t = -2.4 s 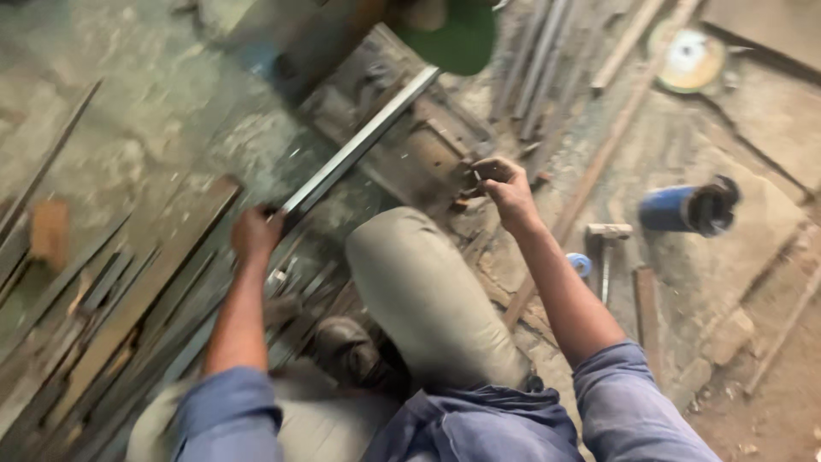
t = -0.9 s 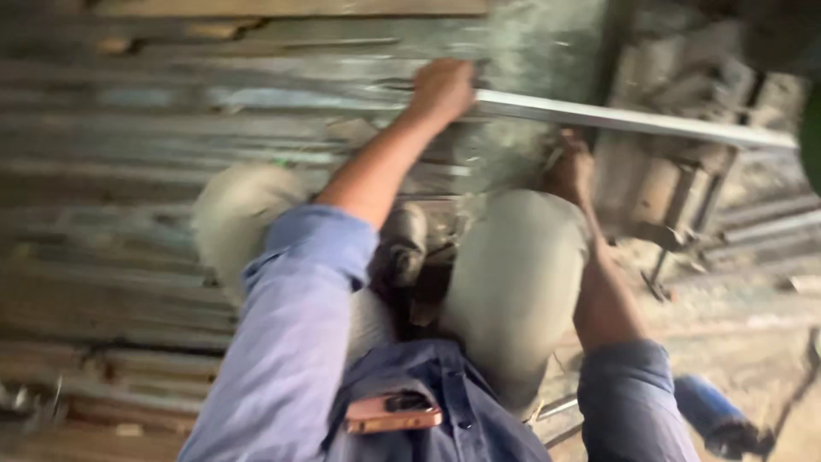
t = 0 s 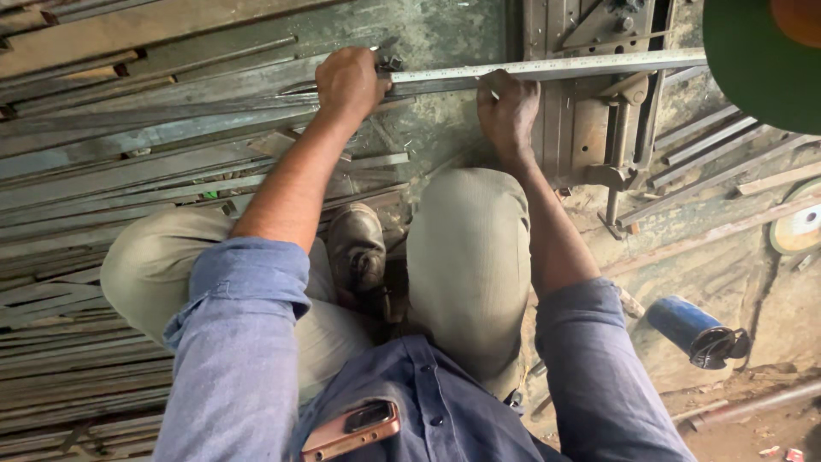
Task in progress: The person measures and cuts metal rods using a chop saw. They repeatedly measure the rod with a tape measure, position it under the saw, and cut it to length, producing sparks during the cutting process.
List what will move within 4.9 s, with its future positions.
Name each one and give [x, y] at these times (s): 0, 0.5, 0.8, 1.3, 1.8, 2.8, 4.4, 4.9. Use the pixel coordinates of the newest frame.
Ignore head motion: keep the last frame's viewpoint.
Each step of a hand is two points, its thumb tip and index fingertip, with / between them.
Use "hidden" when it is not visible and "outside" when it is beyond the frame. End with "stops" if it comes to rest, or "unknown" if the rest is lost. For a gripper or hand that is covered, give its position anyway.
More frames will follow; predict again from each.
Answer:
long dark square metal tube: [552, 76] [553, 75] [559, 74] [547, 80] [526, 99] [562, 91] hidden [538, 81]
white tape measure: [545, 65] [546, 66] [553, 65] [543, 72] [534, 97] [488, 158] [568, 201] [568, 201]
white chalk stick: [494, 95] [497, 95] [494, 87] hidden hidden [574, 155] stops
left hand: [387, 84]/[371, 69] [390, 85]/[373, 71] [389, 86]/[371, 71] [385, 87]/[368, 72] [408, 108]/[390, 85] [475, 127]/[467, 100] unknown
right hand: [485, 83]/[485, 83] [485, 83]/[487, 84] [483, 76]/[487, 80] [542, 117]/[535, 113] [551, 96]/[529, 90] [477, 138]/[482, 108] outside/[488, 426] unknown

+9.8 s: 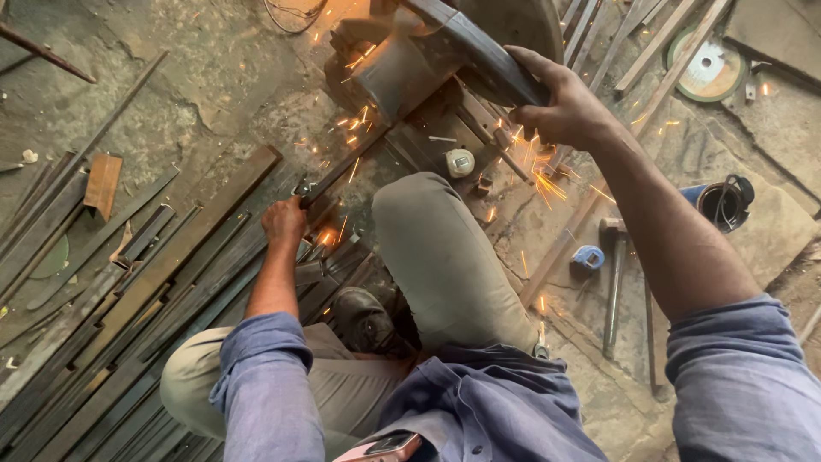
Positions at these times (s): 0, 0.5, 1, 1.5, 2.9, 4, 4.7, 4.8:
long dark square metal tube: [375, 139] [371, 138] [373, 138] [383, 130] [418, 100] [403, 111] [413, 113] [413, 113]
white tape measure: [459, 162] [459, 162] [459, 162] [459, 162] [459, 162] [455, 143] [429, 175] [420, 178]
chop saw with green disc: [446, 54] [445, 54] [434, 36] outside stops
short grey square metal tube: hidden hidden hidden hidden [590, 15] [621, 54] stops
left hand: [308, 207]/[301, 197] [310, 207]/[302, 199] [299, 207]/[298, 197] [292, 227]/[290, 207] [363, 164]/[350, 138] [343, 178]/[328, 162] [356, 187]/[349, 174] [376, 191]/[366, 173]
right hand: [515, 118]/[505, 44] [514, 122]/[507, 50] [504, 70]/[505, 23] outside [568, 81]/[560, 88] [452, 142]/[449, 124] [415, 168]/[420, 166] [408, 169]/[407, 170]

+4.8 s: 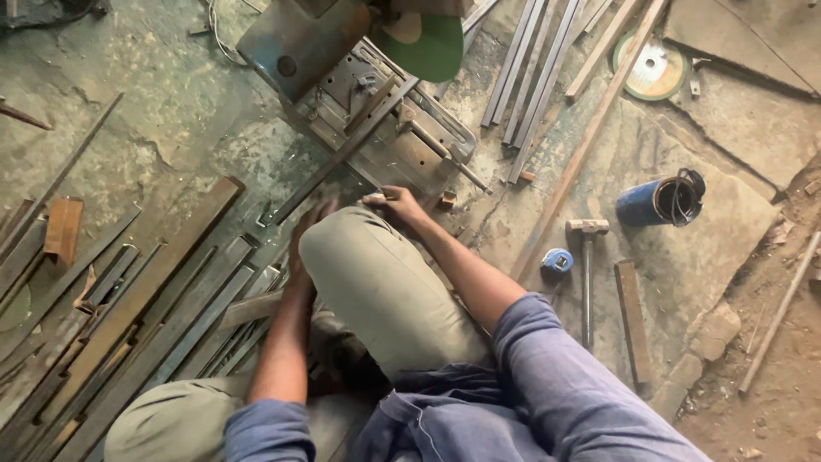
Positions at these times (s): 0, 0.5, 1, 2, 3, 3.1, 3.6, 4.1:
long dark square metal tube: [359, 137] [359, 137] [359, 137] [359, 137] [359, 137] [359, 137] [359, 137] [370, 152]
white tape measure: [376, 200] hidden hidden [430, 187] [435, 168] [426, 165] [424, 122] [365, 146]
left hand: [329, 217]/[320, 200] [351, 231]/[343, 203] [345, 234]/[340, 205] [298, 249]/[292, 238] [248, 275]/[235, 270] [256, 273]/[242, 269] [282, 255]/[265, 252] [299, 218]/[283, 219]
right hand: [358, 194]/[359, 194] [327, 210]/[323, 199] [326, 219]/[324, 220] [404, 198]/[402, 194] [500, 115]/[492, 124] [482, 121]/[476, 128] [425, 208]/[421, 207] [448, 251]/[445, 253]

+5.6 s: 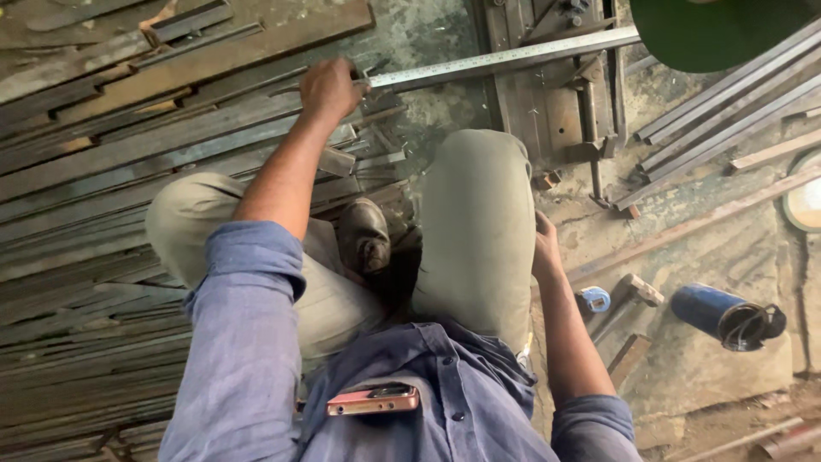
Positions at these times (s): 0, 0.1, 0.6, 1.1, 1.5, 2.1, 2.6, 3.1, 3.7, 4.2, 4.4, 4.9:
long dark square metal tube: [507, 69] [508, 66] [516, 52] [501, 52] [494, 54] [490, 53] [490, 53] [503, 49] [509, 67] [503, 85] [518, 82] [518, 82]
white tape measure: [500, 58] [502, 57] [509, 50] [500, 52] [496, 53] [493, 53] [493, 54] [504, 50] [496, 61] [517, 75] [562, 90] [510, 106]
white chalk stick: hidden hidden [520, 84] [520, 65] [516, 63] [510, 63] [511, 58] [511, 85] [510, 113] stops
left hand: [370, 90]/[352, 77] [375, 87]/[358, 75] [389, 79]/[378, 65] [390, 80]/[380, 59] [390, 83]/[379, 64] [389, 82]/[377, 62] [391, 81]/[379, 60] [389, 78]/[377, 60] [391, 88]/[375, 73] [393, 102]/[376, 89] [398, 107]/[380, 94] [378, 127]/[365, 117]
right hand: [516, 222]/[516, 209] [516, 212]/[521, 201] [522, 89]/[518, 79] [504, 52]/[506, 46] [503, 53]/[504, 46] [499, 54]/[497, 44] [501, 42]/[497, 39] [521, 86]/[522, 84] [505, 168]/[529, 132] [481, 269]/[500, 243] [475, 274]/[496, 251] [487, 317]/[502, 305]

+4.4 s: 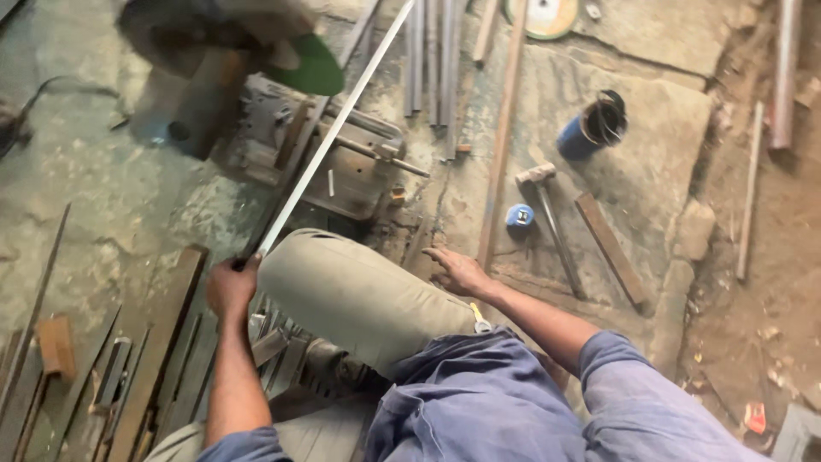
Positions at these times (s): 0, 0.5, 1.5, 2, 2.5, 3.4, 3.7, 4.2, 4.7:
long dark square metal tube: [295, 160] [295, 160] [284, 165] [285, 142] [288, 115] [298, 125] stops
white tape measure: [333, 131] [322, 173] [300, 255] [300, 255] hidden hidden hidden hidden hidden
chop saw with green disc: [231, 58] [231, 58] [231, 58] hidden hidden [203, 66] [212, 64] [210, 62] [214, 57]
left hand: [258, 256]/[244, 261] [266, 279]/[258, 282] [253, 251]/[240, 255] [268, 211]/[251, 208] [277, 150]/[262, 146] [264, 139]/[265, 141] [265, 139]/[267, 139] [268, 141]/[262, 138] [263, 136]/[262, 137]
right hand: [432, 279]/[425, 250] [481, 291]/[481, 271] [338, 50]/[333, 47] unknown

